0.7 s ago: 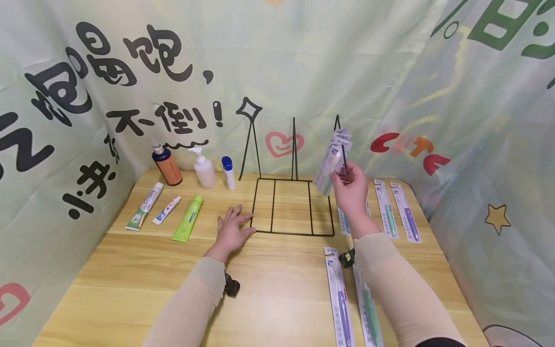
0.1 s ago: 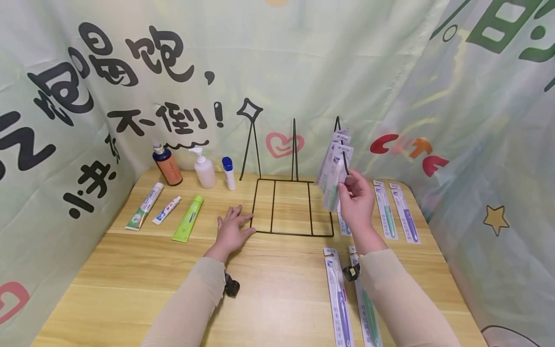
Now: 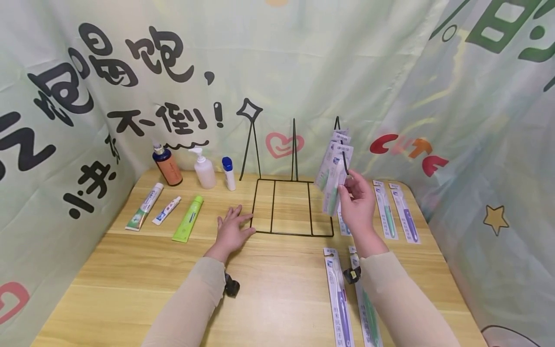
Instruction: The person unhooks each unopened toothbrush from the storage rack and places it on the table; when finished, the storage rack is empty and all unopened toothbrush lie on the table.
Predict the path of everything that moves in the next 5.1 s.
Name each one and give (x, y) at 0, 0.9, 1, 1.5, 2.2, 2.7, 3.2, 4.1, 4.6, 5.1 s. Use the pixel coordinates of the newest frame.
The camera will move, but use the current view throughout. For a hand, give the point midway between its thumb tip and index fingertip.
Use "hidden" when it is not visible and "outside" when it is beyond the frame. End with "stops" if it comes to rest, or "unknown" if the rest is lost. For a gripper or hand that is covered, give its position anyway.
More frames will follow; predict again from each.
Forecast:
packaged green toothbrush: (336, 180) (382, 230) (389, 246) (390, 296) (389, 298) (384, 298) stops
packaged green toothbrush: (326, 163) (326, 163) (326, 163) (326, 163) (326, 163) (326, 163) (326, 163) (332, 167) (339, 177) (371, 198)
right hand: (349, 178) (399, 222) (403, 236) (400, 277) (402, 283) (376, 227) (352, 164) (346, 162) (354, 172) (387, 193)

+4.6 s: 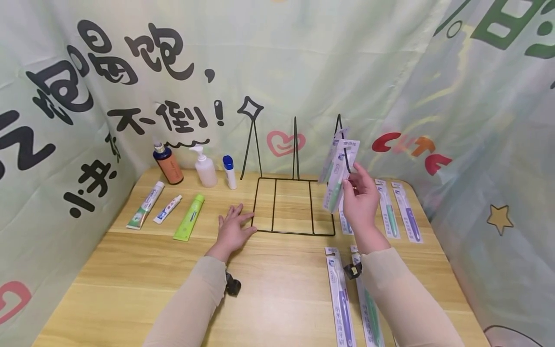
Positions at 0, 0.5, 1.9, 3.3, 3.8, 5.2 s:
packaged green toothbrush: (341, 176) (373, 198) (417, 301) hidden hidden (417, 301)
packaged green toothbrush: (330, 158) (330, 158) (330, 158) (332, 154) (330, 157) (430, 233)
right hand: (356, 171) (390, 192) (429, 279) (348, 151) (341, 154) (448, 223)

